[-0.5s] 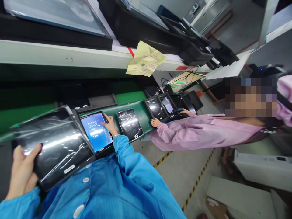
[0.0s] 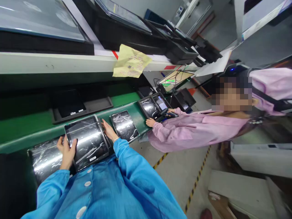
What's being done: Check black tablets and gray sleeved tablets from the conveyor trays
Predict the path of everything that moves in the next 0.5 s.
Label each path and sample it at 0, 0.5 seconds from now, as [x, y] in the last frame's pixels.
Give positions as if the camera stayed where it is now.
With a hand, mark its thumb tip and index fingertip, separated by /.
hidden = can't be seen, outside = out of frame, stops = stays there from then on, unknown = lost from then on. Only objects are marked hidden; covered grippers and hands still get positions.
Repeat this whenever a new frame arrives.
left hand: [76, 138]/[68, 134] [83, 141]/[78, 138]
right hand: [102, 122]/[100, 120] [94, 134]/[100, 123]

